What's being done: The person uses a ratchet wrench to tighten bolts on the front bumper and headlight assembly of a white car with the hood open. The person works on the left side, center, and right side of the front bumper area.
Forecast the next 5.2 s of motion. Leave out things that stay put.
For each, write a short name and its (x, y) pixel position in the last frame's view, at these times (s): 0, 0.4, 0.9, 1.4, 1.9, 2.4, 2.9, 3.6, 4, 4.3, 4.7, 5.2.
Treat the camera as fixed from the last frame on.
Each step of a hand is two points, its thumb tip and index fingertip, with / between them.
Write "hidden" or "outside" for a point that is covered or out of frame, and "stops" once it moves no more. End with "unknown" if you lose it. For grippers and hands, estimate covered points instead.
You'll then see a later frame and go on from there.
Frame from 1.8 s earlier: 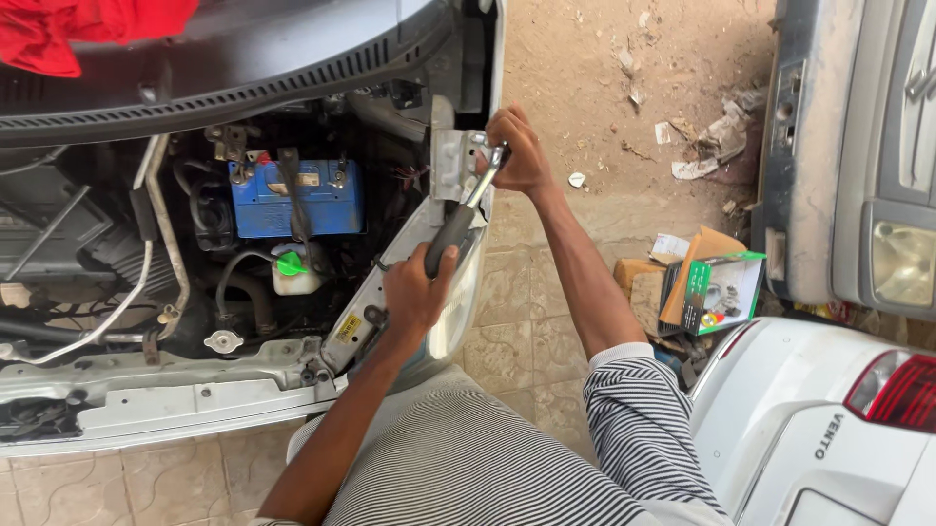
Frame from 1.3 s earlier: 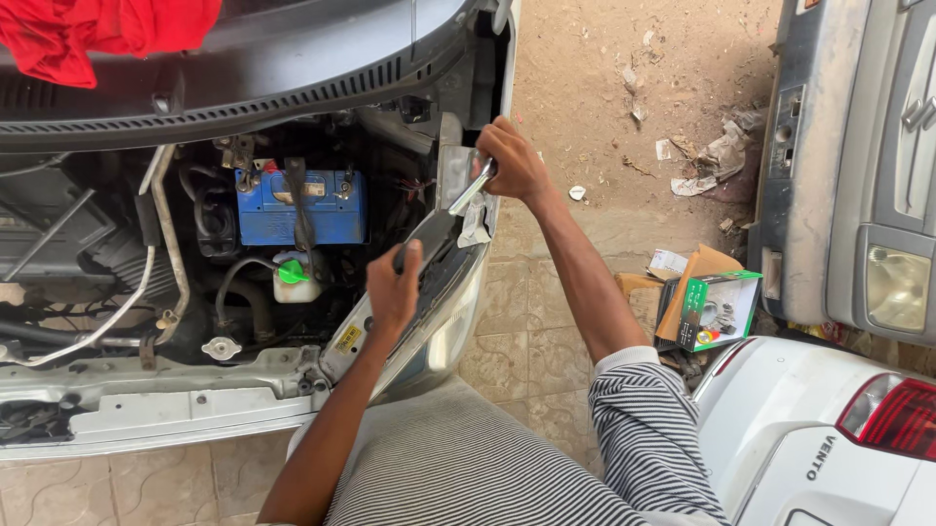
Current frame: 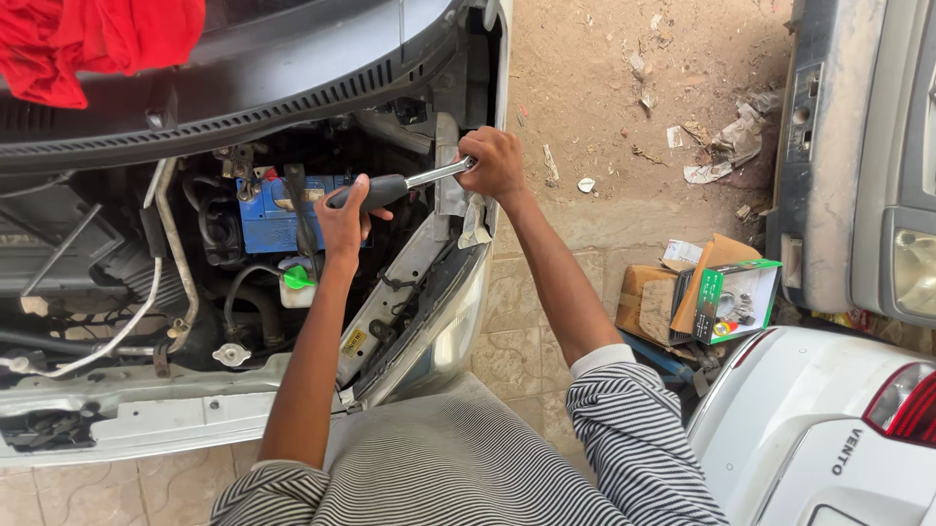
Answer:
ratchet wrench with black handle: (402, 184) (407, 187) (409, 178) (412, 173) (410, 156) (410, 153) (383, 264) (378, 397) (406, 435) (388, 470) (373, 428) (222, 501)
left hand: (363, 179)/(379, 192) (368, 184)/(378, 197) (371, 165)/(382, 183) (376, 159)/(384, 180) (374, 140)/(379, 165) (375, 136)/(378, 159) (327, 279)/(344, 286) (363, 471)/(359, 459) (209, 496)/(226, 489) outside outside outside
right hand: (459, 156)/(469, 159) (463, 152)/(473, 159) (469, 154)/(479, 157) (469, 151)/(478, 154) (470, 141)/(479, 143) (473, 148)/(480, 146) (433, 224)/(440, 215) (365, 417)/(361, 392) (391, 448)/(398, 434) (380, 497)/(384, 464) (369, 434)/(366, 441) (221, 512)/(229, 520)

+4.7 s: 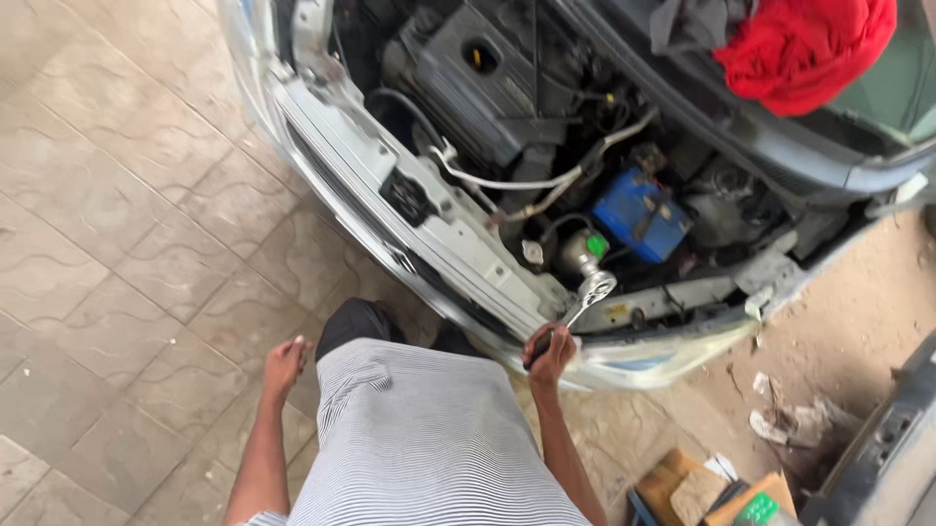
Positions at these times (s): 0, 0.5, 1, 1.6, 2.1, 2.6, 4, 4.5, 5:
ratchet wrench with black handle: (565, 324) (456, 278) (381, 255) (355, 135) (359, 127) (337, 110) (337, 122) (339, 112) (356, 122)
small chrome socket: (272, 289) (223, 249) (172, 206) (122, 167) (179, 62) (190, 51) hidden hidden hidden
left hand: (302, 328)/(312, 340) (211, 286)/(218, 294) (188, 210)/(201, 204) (139, 158)/(155, 161) (190, 54)/(204, 65) (204, 55)/(218, 67) (305, 134)/(292, 130) (305, 129)/(305, 132) (315, 125)/(299, 147)
right hand: (562, 325)/(542, 331) (454, 284)/(435, 296) (377, 259)/(362, 280) (359, 130)/(345, 158) (358, 123)/(343, 152) (337, 109)/(309, 125) (333, 112)/(307, 113) (336, 101)/(312, 100) (357, 118)/(334, 141)

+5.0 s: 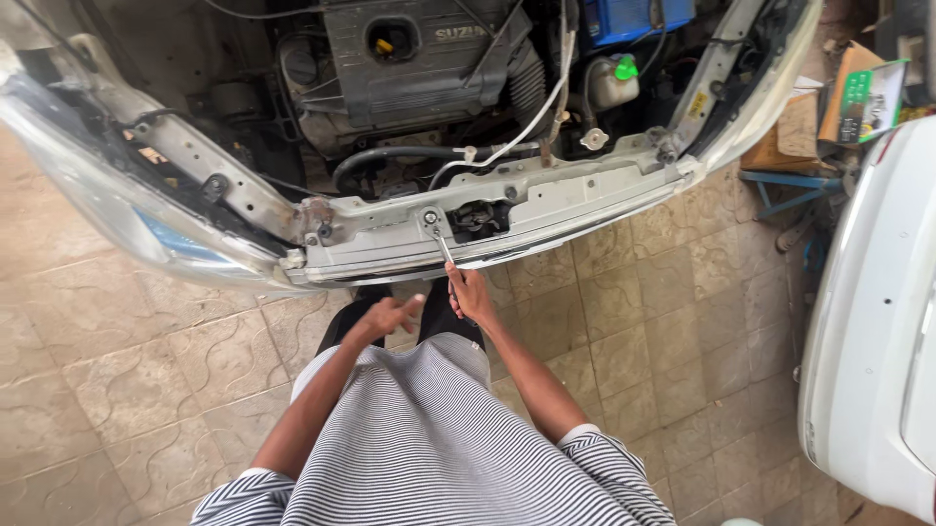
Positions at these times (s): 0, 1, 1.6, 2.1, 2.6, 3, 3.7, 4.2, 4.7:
ratchet wrench with black handle: (449, 264) (422, 284) (512, 309) (505, 314) (511, 319) (519, 319) (539, 326) (566, 317) (552, 306)
small chrome socket: hidden hidden hidden (331, 335) hidden hidden outside outside outside
left hand: (418, 297)/(412, 316) (351, 318)/(357, 330) (334, 329)/(338, 335) (345, 344)/(349, 315) (322, 320)/(331, 314) (306, 343)/(321, 324) outside outside outside
right hand: (450, 263)/(452, 293) (428, 273)/(409, 298) (518, 308)/(504, 335) (509, 313)/(496, 338) (515, 318)/(500, 341) (522, 321)/(505, 343) (543, 322)/(525, 345) (568, 312)/(550, 335) (553, 301)/(541, 326)

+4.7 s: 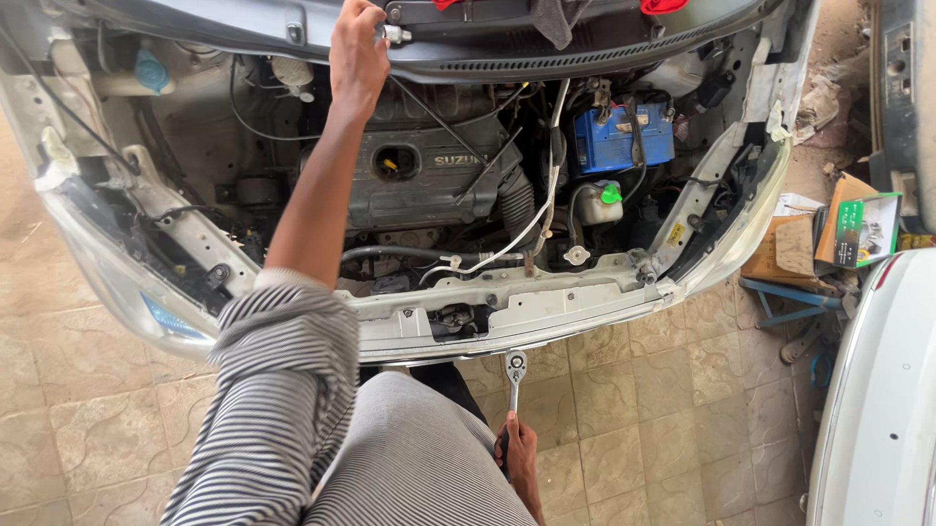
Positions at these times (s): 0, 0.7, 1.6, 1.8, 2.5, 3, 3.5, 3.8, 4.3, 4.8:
ratchet wrench with black handle: (512, 413) (518, 359) (506, 361) (506, 362) (512, 368) (509, 385) (529, 389) (557, 363) (559, 322) (539, 327)
small chrome socket: (395, 34) (379, 64) (379, 64) (379, 64) hidden hidden hidden hidden hidden hidden
left hand: (381, 40)/(378, 24) (341, 408)/(321, 371) (324, 379)/(329, 359) (329, 380)/(337, 359) (334, 358)/(342, 346) (337, 354)/(348, 340) (334, 342)/(343, 330) (351, 369)/(358, 356) (410, 403)/(412, 392) (412, 395)/(413, 383)
right hand: (514, 409)/(500, 433) (520, 359)/(511, 380) (510, 363)/(499, 384) (509, 363)/(498, 384) (516, 369)/(500, 388) (512, 389)/(494, 407) (532, 390)/(512, 409) (559, 362)/(548, 385) (565, 316)/(557, 346) (544, 321)/(543, 351)

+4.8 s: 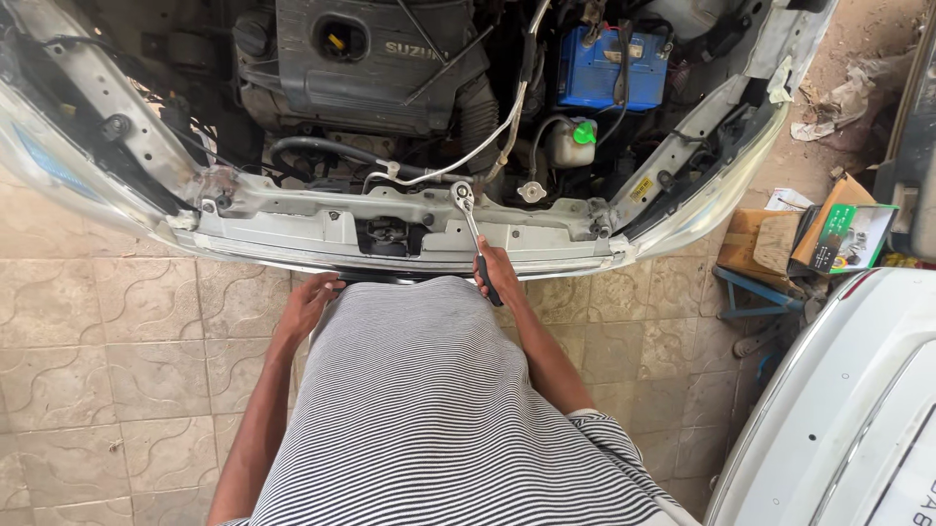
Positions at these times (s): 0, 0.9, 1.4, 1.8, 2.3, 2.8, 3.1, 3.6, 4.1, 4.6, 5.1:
ratchet wrench with black handle: (477, 241) (493, 237) (503, 242) (504, 238) (495, 240) (501, 242) (501, 243) (501, 246) (502, 243) (476, 245) (489, 244)
left hand: (329, 284)/(335, 275) (328, 284)/(333, 273) (339, 271)/(345, 262) (341, 280)/(346, 270) (342, 278)/(348, 269) (341, 276)/(348, 267) (338, 278)/(345, 268) (325, 299)/(333, 288) (356, 291)/(361, 281) (474, 264)/(471, 262) (444, 265)/(447, 273)
right hand: (483, 235)/(477, 269) (497, 233)/(492, 266) (507, 236)/(501, 268) (506, 234)/(509, 268) (497, 238)/(494, 271) (500, 240)/(505, 272) (500, 242)/(507, 273) (497, 243)/(506, 274) (503, 240)/(504, 273) (476, 242)/(465, 273) (488, 241)/(483, 272)

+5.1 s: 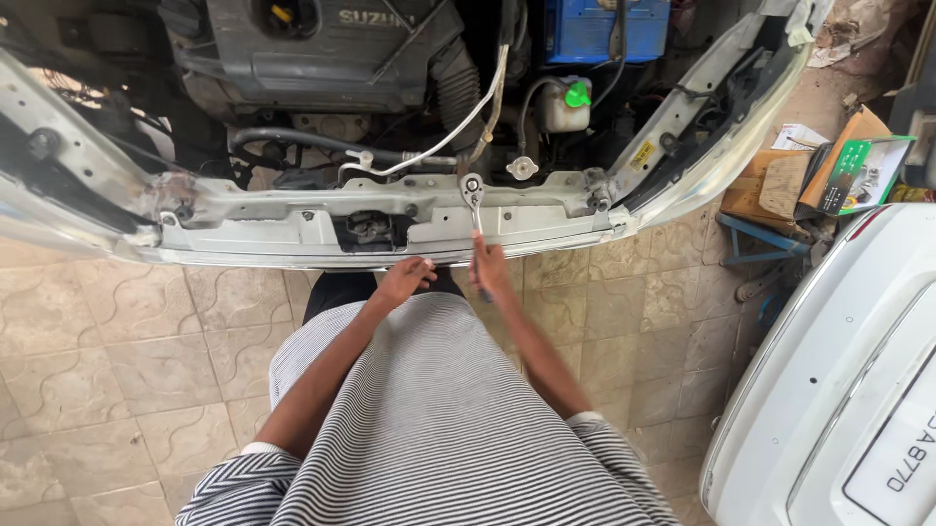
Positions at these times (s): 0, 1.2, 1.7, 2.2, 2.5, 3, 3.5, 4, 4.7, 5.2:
ratchet wrench with black handle: (478, 235) (451, 242) (447, 240) (469, 233) (476, 236) (489, 236) (491, 243) (511, 207) (510, 225) (502, 231)
left hand: (432, 261)/(437, 267) (470, 275)/(437, 275) (464, 275)/(429, 267) (489, 261)/(457, 269) (506, 253)/(478, 267) (478, 247)/(507, 227) (518, 285)/(528, 278) (561, 232)/(574, 216) (442, 172)/(447, 156) (476, 163)/(472, 151)
right hand: (477, 232)/(474, 265) (454, 241)/(438, 267) (440, 241)/(449, 239) (469, 234)/(461, 262) (477, 236)/(480, 259) (476, 244)/(484, 252) (496, 237)/(505, 239) (525, 221)/(536, 222) (504, 230)/(516, 245) (492, 234)/(501, 250)

